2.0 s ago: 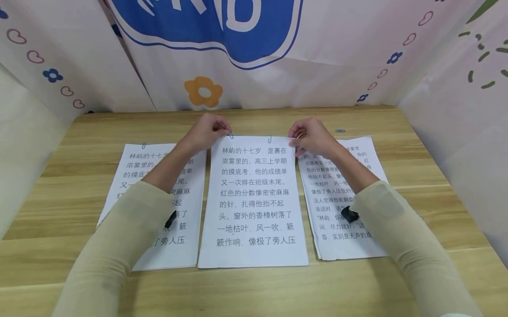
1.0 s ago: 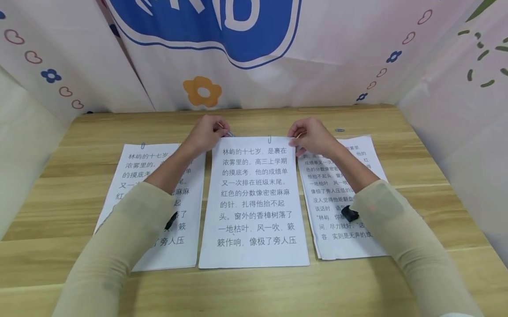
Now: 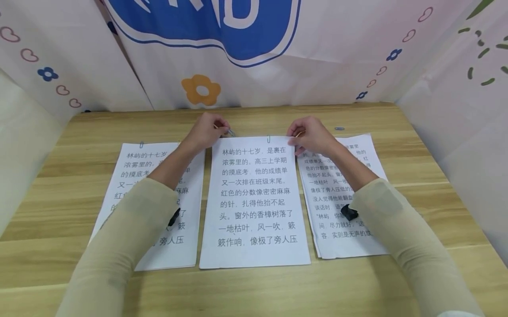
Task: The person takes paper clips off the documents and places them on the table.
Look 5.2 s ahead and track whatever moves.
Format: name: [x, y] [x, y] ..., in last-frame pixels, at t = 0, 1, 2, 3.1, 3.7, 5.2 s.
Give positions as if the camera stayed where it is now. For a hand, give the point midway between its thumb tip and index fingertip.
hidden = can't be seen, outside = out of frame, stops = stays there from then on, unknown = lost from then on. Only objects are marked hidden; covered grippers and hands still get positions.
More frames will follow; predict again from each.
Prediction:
left hand: [221, 129] [222, 127] [218, 128] [218, 129] [221, 129] [233, 135]

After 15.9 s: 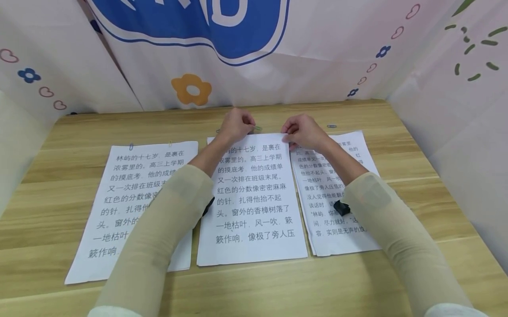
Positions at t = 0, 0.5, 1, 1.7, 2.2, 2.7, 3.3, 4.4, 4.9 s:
left hand: [247, 127] [247, 127] [246, 126] [246, 126] [247, 125] [239, 119] [206, 122] [130, 138] [115, 148]
right hand: [276, 138] [275, 138] [275, 137] [275, 137] [275, 138] [275, 134] [273, 134] [233, 146] [220, 146]

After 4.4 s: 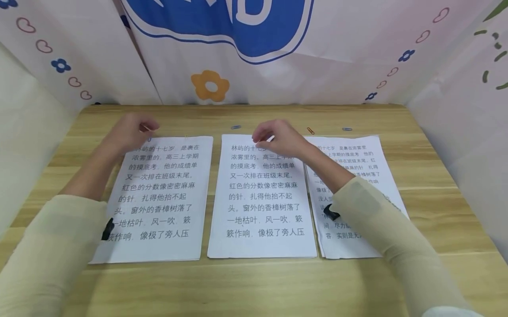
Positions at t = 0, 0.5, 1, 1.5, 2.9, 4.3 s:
left hand: [150, 130] [135, 140] [132, 139] [128, 137] [135, 132] [138, 128]
right hand: [249, 144] [236, 143] [228, 142] [215, 140] [202, 136] [203, 137]

